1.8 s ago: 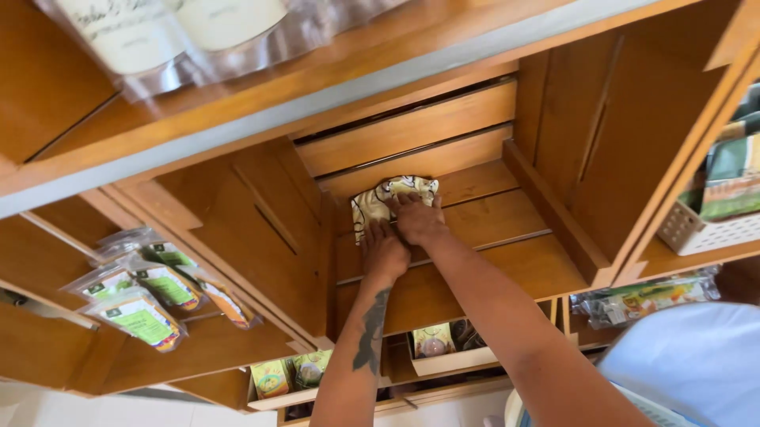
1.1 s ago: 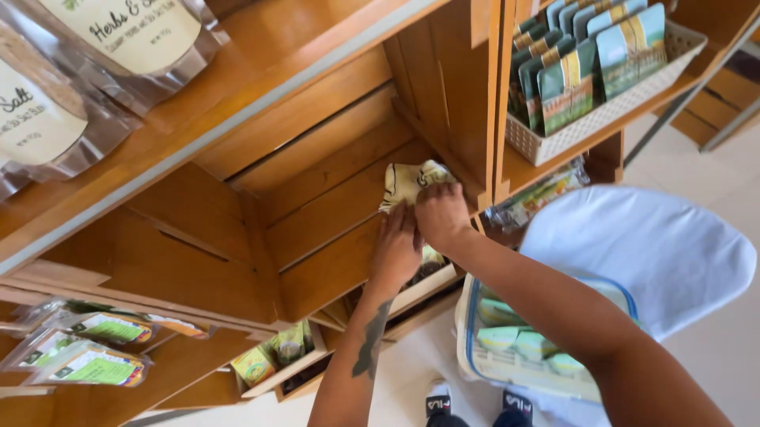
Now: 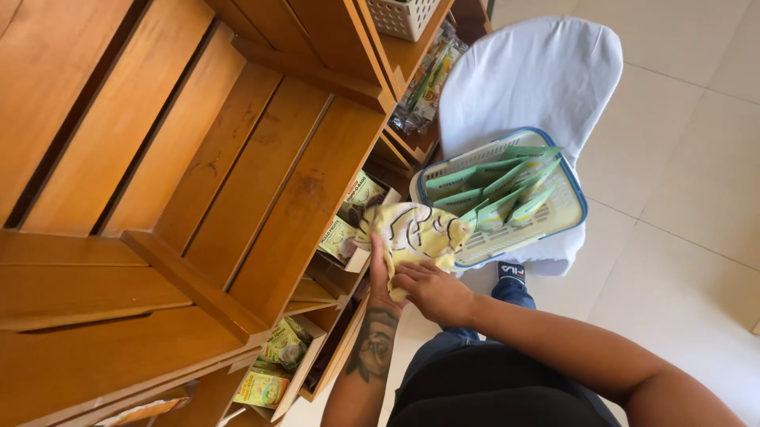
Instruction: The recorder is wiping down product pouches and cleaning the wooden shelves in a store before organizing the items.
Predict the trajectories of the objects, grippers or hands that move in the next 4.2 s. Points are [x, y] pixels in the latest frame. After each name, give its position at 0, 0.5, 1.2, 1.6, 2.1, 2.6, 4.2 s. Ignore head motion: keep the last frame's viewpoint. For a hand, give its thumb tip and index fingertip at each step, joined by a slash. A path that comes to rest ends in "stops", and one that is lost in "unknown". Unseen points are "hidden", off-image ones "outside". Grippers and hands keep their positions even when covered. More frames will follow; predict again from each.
yellow patterned cloth: [416, 235] [429, 249] [437, 223] [469, 207] [510, 219] [493, 202] [435, 159]
green Mylin turmeric pouch: [468, 221] [468, 221] [468, 221] [467, 222] [465, 224] [459, 220] [400, 134]
left hand: [367, 232]/[407, 228] [414, 246]/[417, 235] [410, 213]/[437, 215] [454, 188]/[470, 180] [453, 235]/[446, 221] [440, 231]/[441, 238] [381, 178]/[411, 161]
right hand: [408, 296]/[395, 282] [445, 227]/[446, 206] [429, 243]/[426, 214] [455, 187]/[461, 178] [525, 191]/[523, 190] [497, 198]/[486, 188] [409, 247]/[389, 197]

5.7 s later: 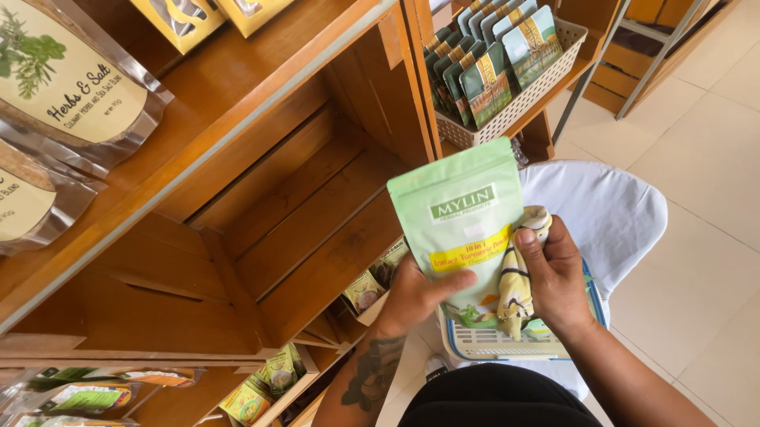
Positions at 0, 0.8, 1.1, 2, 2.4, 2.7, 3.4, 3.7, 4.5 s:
yellow patterned cloth: [519, 273] [494, 241] [486, 237] [482, 258] [470, 244] [446, 221] [501, 279] [481, 251] [528, 299]
green Mylin turmeric pouch: [463, 235] [432, 221] [441, 223] [453, 209] [437, 226] [427, 207] [416, 220] [442, 217] [459, 228]
left hand: [470, 281]/[466, 254] [423, 238]/[434, 226] [442, 253]/[454, 247] [463, 250]/[462, 212] [410, 244]/[456, 231] [409, 242]/[446, 230] [390, 245]/[408, 219] [413, 244]/[450, 214] [471, 269]/[457, 249]
right hand: [525, 231]/[520, 235] [491, 264]/[503, 234] [459, 278]/[472, 229] [465, 277]/[466, 232] [459, 245]/[460, 194] [424, 261]/[420, 215] [524, 240]/[504, 229] [453, 279]/[472, 211] [513, 258]/[502, 228]

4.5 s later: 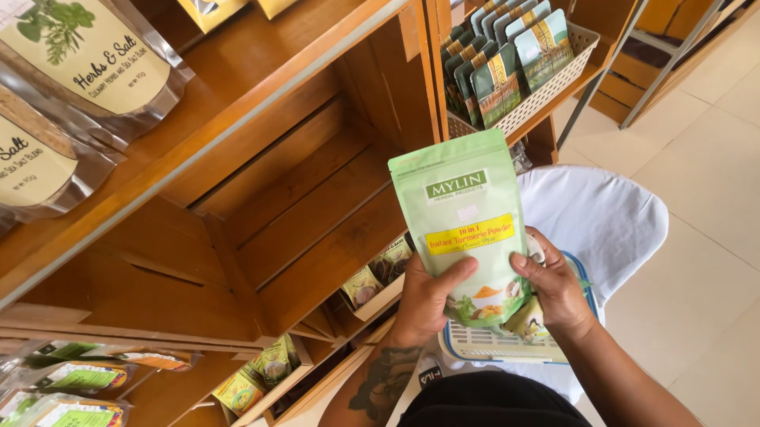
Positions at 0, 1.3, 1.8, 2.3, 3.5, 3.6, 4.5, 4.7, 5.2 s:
yellow patterned cloth: [530, 302] [412, 253] [400, 259] [381, 258] [346, 262] [340, 263] [327, 250] [321, 247] [317, 238]
green Mylin turmeric pouch: [464, 228] [359, 211] [344, 218] [335, 216] [286, 203] [282, 204] [268, 204] [262, 198] [263, 192]
left hand: [475, 269]/[462, 248] [342, 242]/[334, 230] [335, 259]/[322, 252] [319, 260]/[303, 251] [293, 247]/[275, 243] [290, 247]/[272, 242] [284, 234]/[265, 239] [283, 230]/[258, 235] [284, 225]/[257, 228]
right hand: [517, 260]/[508, 230] [391, 221]/[391, 212] [372, 234]/[377, 219] [355, 230]/[360, 216] [305, 233]/[314, 216] [298, 235]/[307, 217] [284, 228]/[297, 214] [278, 226]/[290, 210] [276, 216]/[288, 201]

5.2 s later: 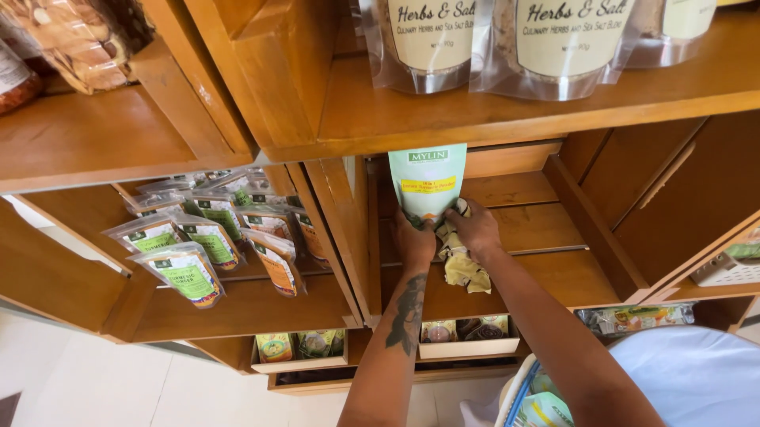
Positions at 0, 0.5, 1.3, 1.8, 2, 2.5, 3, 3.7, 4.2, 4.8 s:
yellow patterned cloth: [461, 255] [459, 251] [493, 306] [684, 426] outside outside outside [666, 410] outside outside
green Mylin turmeric pouch: [427, 181] [425, 188] [426, 165] stops
green Mylin turmeric pouch: [534, 396] [534, 396] [534, 396] [534, 396] [534, 396] [534, 396] [537, 403] [576, 387] outside [627, 425]
left hand: [430, 222]/[403, 209] [430, 220]/[400, 206] [490, 279]/[476, 259] outside/[684, 420] outside [555, 417]/[554, 391] [546, 396]/[551, 386] [630, 423]/outside outside/[676, 422] outside
right hand: [442, 212]/[454, 205] [437, 214]/[450, 201] [495, 270]/[497, 265] outside outside outside outside outside/[670, 415] outside outside

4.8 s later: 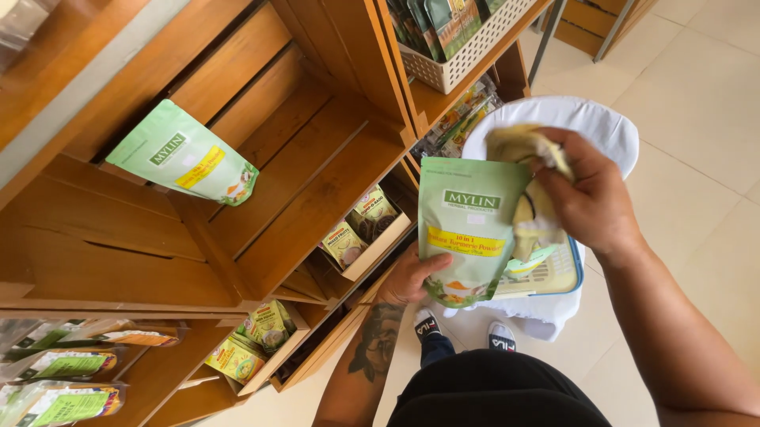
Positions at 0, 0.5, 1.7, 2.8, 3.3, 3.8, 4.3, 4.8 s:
yellow patterned cloth: [532, 184] [474, 255] [498, 240] [476, 211] [463, 216] [460, 222] [471, 304] [460, 272]
green Mylin turmeric pouch: [468, 231] [420, 195] [427, 195] [444, 193] [448, 190] [436, 191] [475, 205] [407, 208]
left hand: [447, 263]/[457, 240] [408, 222]/[415, 214] [428, 225]/[427, 213] [423, 236]/[439, 211] [404, 234]/[437, 223] [400, 230]/[438, 214] [456, 247]/[431, 201] [397, 248]/[372, 221]
right hand: [534, 171]/[526, 146] [487, 292]/[455, 274] [514, 210]/[502, 195] [463, 250]/[450, 202] [436, 254]/[419, 215] [442, 279]/[438, 232] [471, 247]/[484, 201] [423, 244]/[426, 223]

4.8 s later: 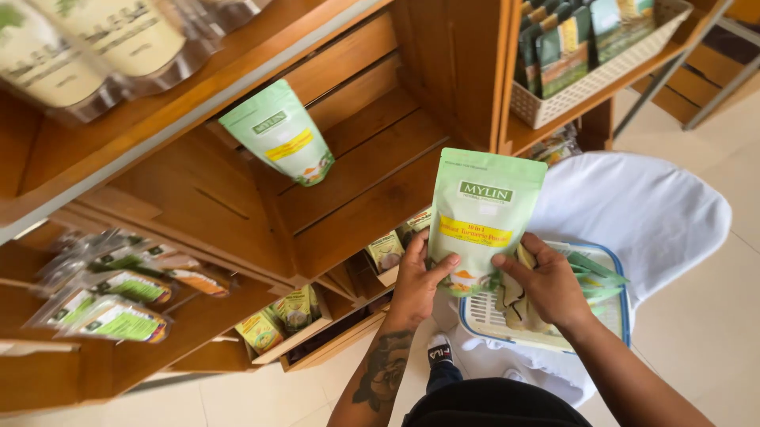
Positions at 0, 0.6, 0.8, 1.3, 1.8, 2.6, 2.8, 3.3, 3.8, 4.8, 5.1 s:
yellow patterned cloth: [520, 297] [423, 231] [401, 221] [380, 224] [382, 229] [409, 230] [456, 260] [542, 269] [572, 312] [610, 284] [576, 228]
green Mylin turmeric pouch: [480, 223] [359, 179] [335, 177] [304, 180] [304, 180] [288, 156] stops
green Mylin turmeric pouch: hidden hidden hidden hidden hidden hidden hidden hidden [558, 279] [548, 265] [589, 204]
left hand: [461, 258]/[440, 227] [369, 211]/[339, 195] [343, 207]/[314, 196] [318, 203]/[285, 199] [322, 205]/[291, 201] [392, 240]/[357, 219] [457, 259]/[407, 215] [536, 248]/[528, 245] [554, 306]/[555, 298] [534, 263]/[535, 262] [549, 225]/[558, 220]
right hand: [489, 260]/[496, 241] [388, 180]/[392, 178] [364, 174]/[370, 170] [329, 175]/[338, 163] [331, 190]/[341, 172] [412, 212]/[408, 197] [460, 250]/[449, 226] [572, 296]/[560, 284] [577, 307]/[576, 305] [619, 284]/[622, 276] [558, 255]/[572, 223]

